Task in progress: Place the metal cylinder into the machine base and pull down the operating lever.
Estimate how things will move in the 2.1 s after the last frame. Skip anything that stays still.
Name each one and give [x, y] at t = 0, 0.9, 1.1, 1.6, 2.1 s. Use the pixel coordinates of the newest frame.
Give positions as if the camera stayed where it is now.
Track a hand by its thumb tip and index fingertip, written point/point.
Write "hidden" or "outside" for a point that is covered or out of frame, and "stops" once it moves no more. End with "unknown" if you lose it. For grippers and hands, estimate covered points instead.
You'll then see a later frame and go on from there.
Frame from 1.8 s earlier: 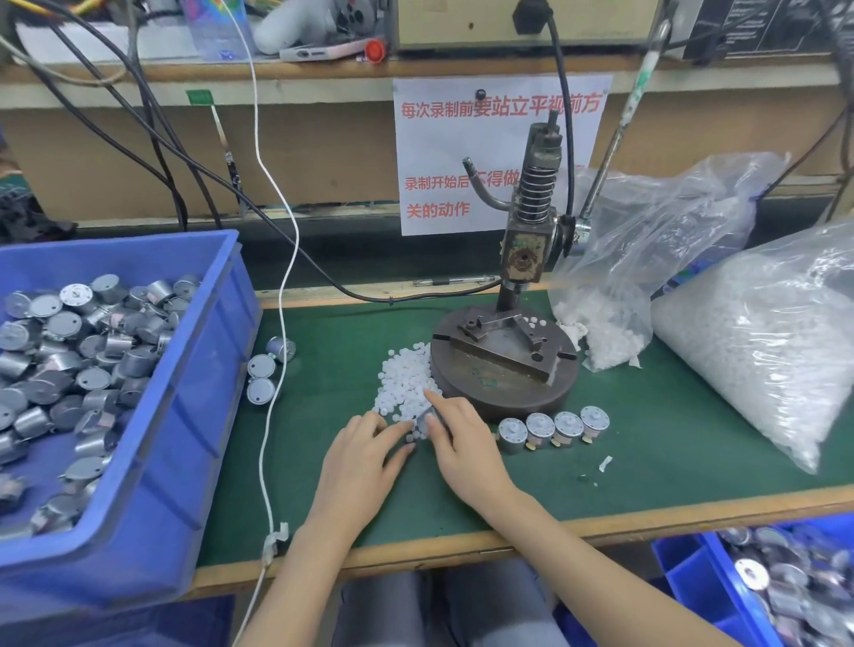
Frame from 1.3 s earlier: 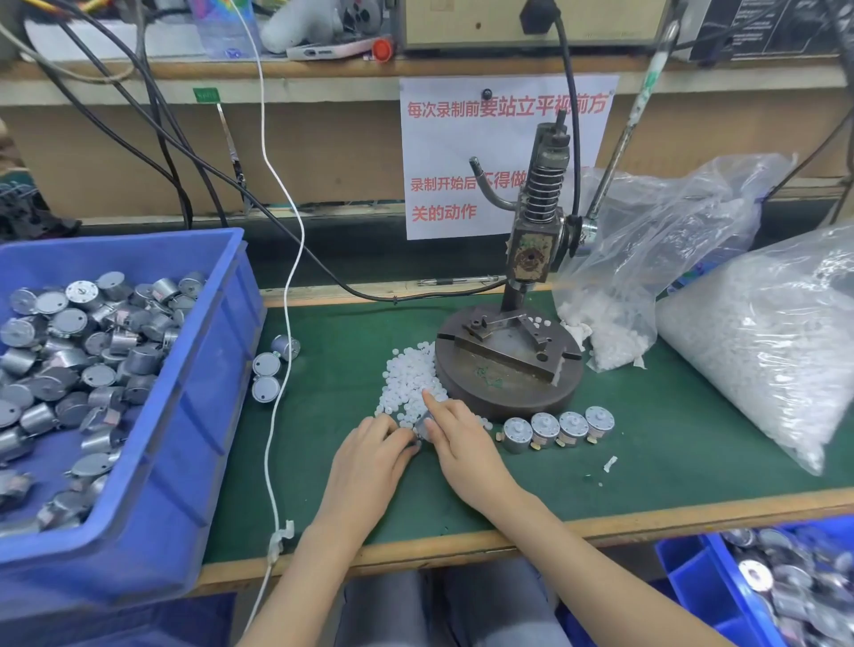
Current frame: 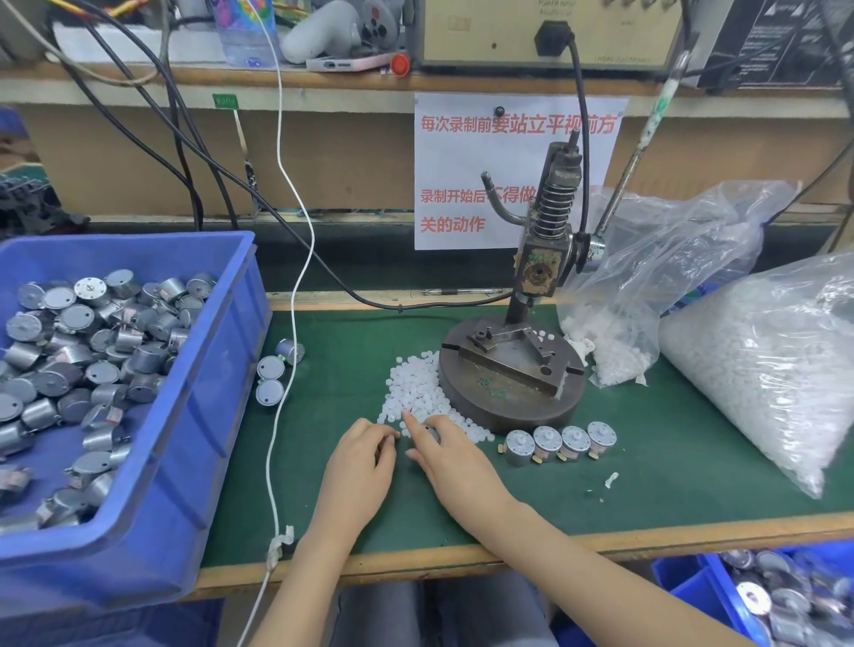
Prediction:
small metal cylinder motor: [431, 435] [494, 368] [514, 348] [518, 338] [516, 341]
right hand: [412, 455]/[406, 416] [467, 367]/[491, 352] [495, 350]/[514, 332] [507, 339]/[522, 325] [621, 242]/[637, 220]

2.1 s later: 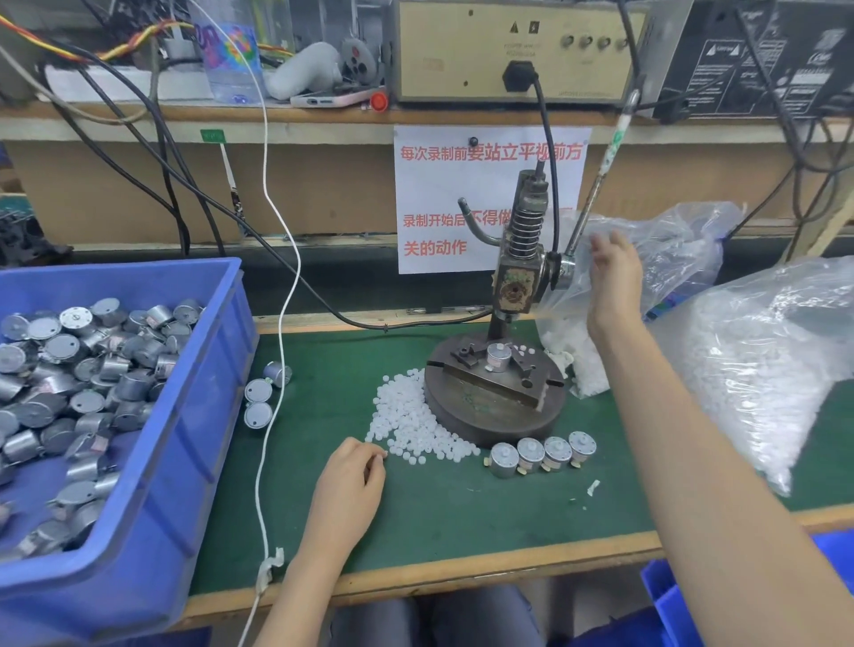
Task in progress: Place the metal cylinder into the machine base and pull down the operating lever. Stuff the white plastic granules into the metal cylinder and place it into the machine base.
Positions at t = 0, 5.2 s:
small metal cylinder motor: [258, 416] [393, 455]
right hand: [590, 260]/[605, 239] [380, 467]/[368, 430]

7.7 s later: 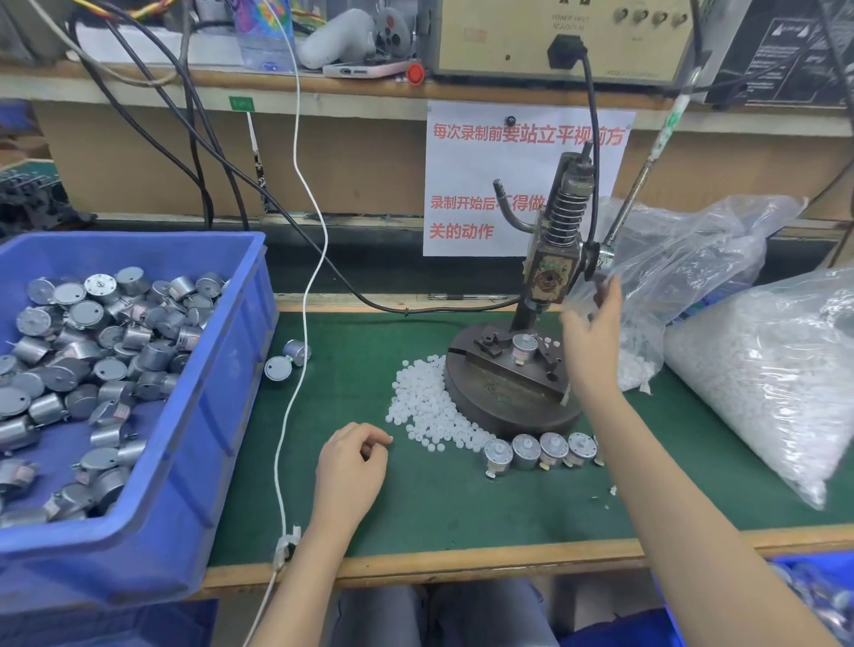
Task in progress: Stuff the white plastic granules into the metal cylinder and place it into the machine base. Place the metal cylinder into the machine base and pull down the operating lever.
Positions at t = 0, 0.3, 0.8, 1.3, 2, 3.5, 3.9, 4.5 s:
small metal cylinder motor: [524, 348] [524, 348] [524, 348] [525, 346] [473, 436] [475, 465] stops
small metal cylinder motor: [278, 370] [278, 370] [278, 370] [278, 370] [278, 370] [293, 366] [378, 368] [402, 437]
metal press lever: [651, 159] [657, 149] [684, 229] [654, 158] stops
left hand: [371, 450]/[391, 445] [371, 452]/[392, 447] [371, 451]/[392, 447] [424, 462]/[425, 430] [418, 473]/[415, 459] unknown
right hand: [560, 308]/[615, 273] [609, 219]/[654, 192] [616, 235]/[622, 239] [511, 346]/[526, 330] [458, 448]/[460, 422] [301, 376]/[299, 345] [366, 362]/[375, 343] [402, 427]/[406, 393]

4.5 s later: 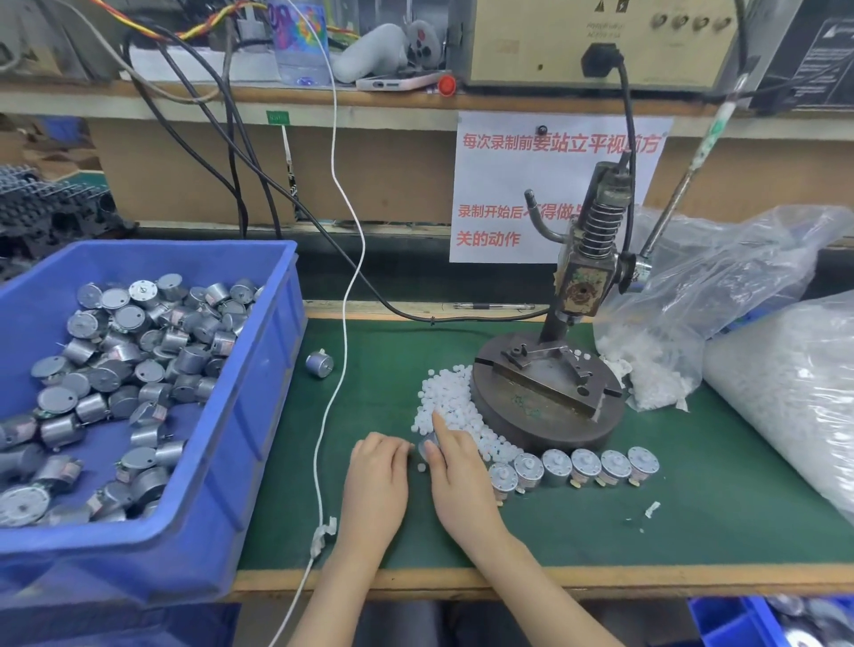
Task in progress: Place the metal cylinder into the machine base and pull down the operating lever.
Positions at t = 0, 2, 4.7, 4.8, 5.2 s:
small metal cylinder motor: [428, 448] [423, 458] [449, 441] [474, 431] [559, 366]
right hand: [428, 438]/[432, 403] [423, 445]/[414, 412] [454, 448]/[431, 414] [460, 440]/[454, 402] [536, 367]/[556, 356]

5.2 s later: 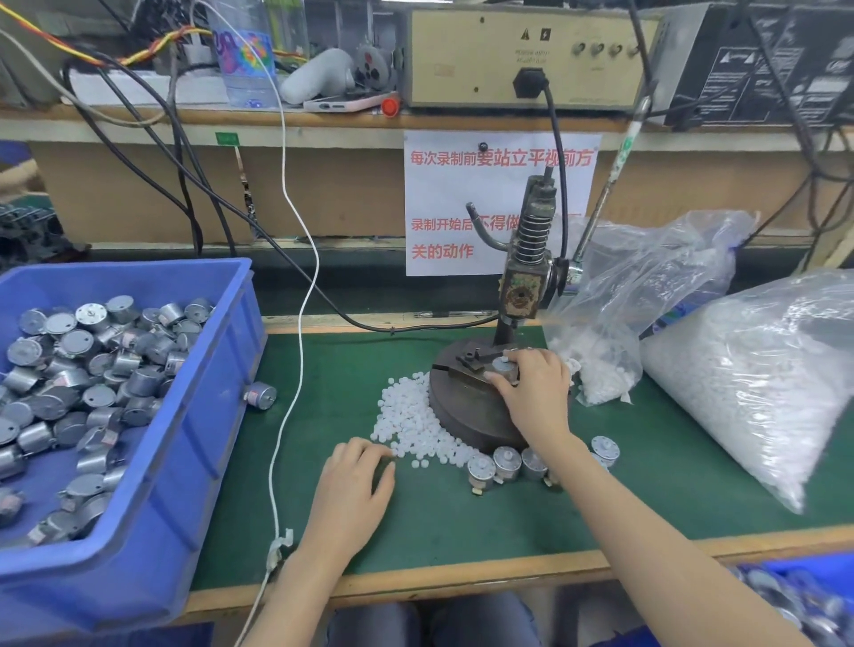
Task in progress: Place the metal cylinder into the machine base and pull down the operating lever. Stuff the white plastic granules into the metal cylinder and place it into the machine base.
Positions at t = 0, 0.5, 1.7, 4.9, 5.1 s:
small metal cylinder motor: [504, 367] [503, 361] [518, 490] stops
small metal cylinder motor: [260, 395] [260, 395] [260, 395] [407, 429] [407, 446]
metal press lever: [611, 180] [611, 180] [638, 248] [606, 183] [606, 183]
left hand: [390, 463]/[392, 456] [384, 472]/[390, 456] [383, 438]/[390, 436] [379, 474]/[376, 471] [381, 478]/[379, 475]
right hand: [488, 370]/[507, 358] [509, 341]/[530, 327] [576, 255]/[579, 262] [384, 429]/[390, 412] [389, 447]/[390, 429]

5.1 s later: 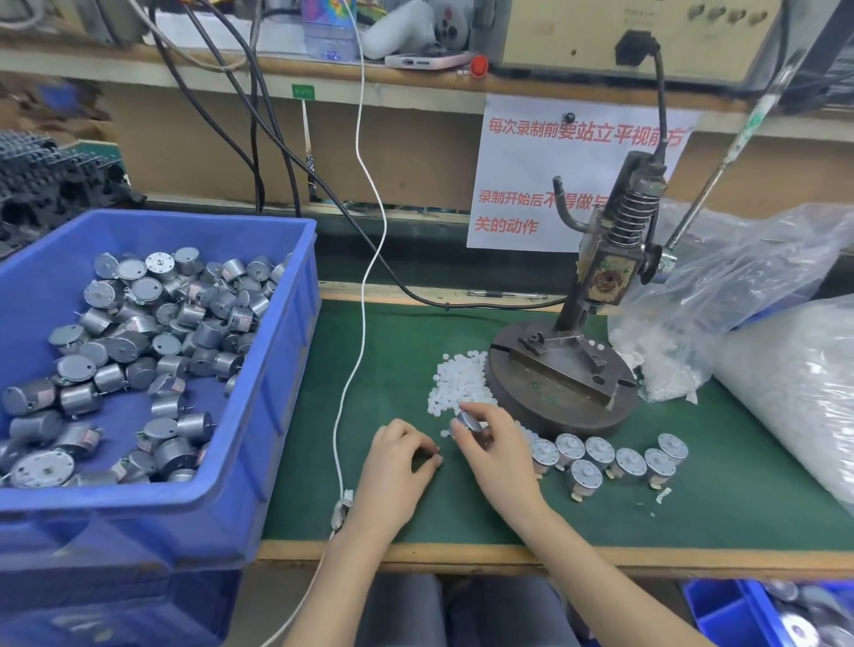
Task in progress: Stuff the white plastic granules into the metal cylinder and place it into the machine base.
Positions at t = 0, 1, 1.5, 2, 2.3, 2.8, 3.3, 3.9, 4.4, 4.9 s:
small metal cylinder motor: [471, 423] [459, 437] [440, 447] [440, 446] [439, 447] [442, 442] [441, 441] [436, 442] [444, 446] [443, 449]
left hand: [440, 452]/[438, 448] [441, 449]/[434, 455] [420, 432]/[426, 441] [418, 429]/[425, 439] [417, 431]/[423, 440] [419, 431]/[423, 441] [420, 432]/[421, 443] [411, 434]/[420, 449] [412, 432]/[420, 442] [414, 432]/[422, 441]
right hand: [452, 422]/[454, 404] [446, 434]/[445, 403] [442, 441]/[432, 404] [443, 440]/[433, 402] [440, 445]/[431, 405] [430, 450]/[424, 407] [429, 449]/[421, 409] [424, 454]/[413, 408] [442, 443]/[435, 404] [443, 442]/[438, 404]

